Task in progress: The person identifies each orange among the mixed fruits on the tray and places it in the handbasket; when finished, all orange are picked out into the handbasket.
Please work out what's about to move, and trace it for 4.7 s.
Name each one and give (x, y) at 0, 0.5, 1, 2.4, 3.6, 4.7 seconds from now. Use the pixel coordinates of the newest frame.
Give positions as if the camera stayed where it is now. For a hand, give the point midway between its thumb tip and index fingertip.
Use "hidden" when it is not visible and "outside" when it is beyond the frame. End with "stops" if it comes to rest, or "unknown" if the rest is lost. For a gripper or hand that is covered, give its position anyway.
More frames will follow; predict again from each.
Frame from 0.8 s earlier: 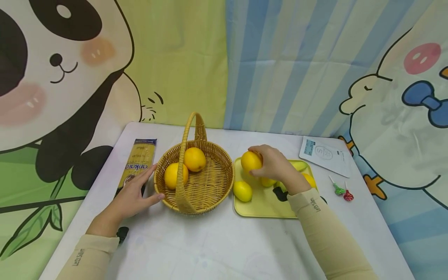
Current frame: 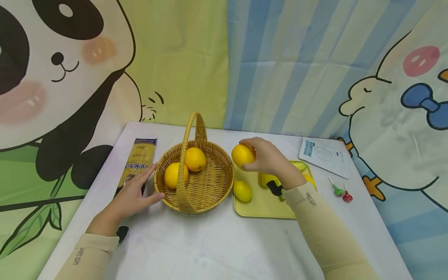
orange: (243, 156) (234, 153) (222, 154) (197, 170) (195, 183) (196, 185)
right hand: (239, 155) (229, 152) (218, 154) (194, 170) (190, 184) (189, 187)

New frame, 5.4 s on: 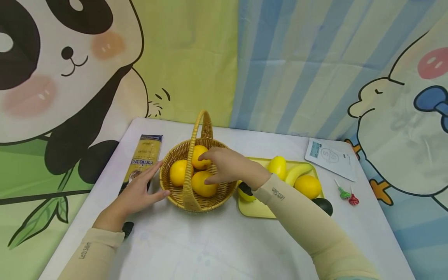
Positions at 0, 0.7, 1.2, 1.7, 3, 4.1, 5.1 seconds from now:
right hand: (200, 172) (221, 156) (248, 150) (277, 149) (300, 172) (299, 181) (301, 182)

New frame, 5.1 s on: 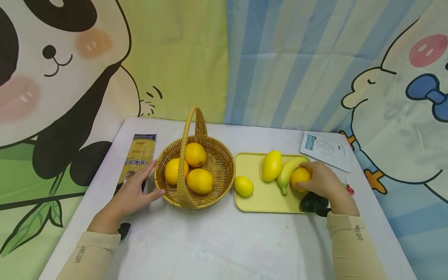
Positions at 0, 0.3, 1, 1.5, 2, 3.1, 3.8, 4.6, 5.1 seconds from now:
orange: (302, 179) (302, 177) (298, 172) (292, 166) (282, 159) (250, 150) (226, 150) (214, 157) (213, 161)
right hand: (296, 176) (297, 173) (292, 168) (286, 163) (276, 157) (243, 149) (219, 150) (207, 156) (206, 162)

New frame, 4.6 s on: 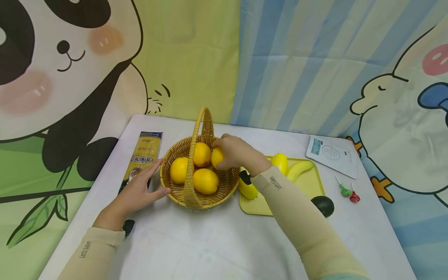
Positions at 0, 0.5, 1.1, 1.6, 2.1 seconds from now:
orange: (221, 158) (219, 162) (219, 166) stops
right hand: (213, 157) (212, 162) (214, 167) (215, 167) (208, 147)

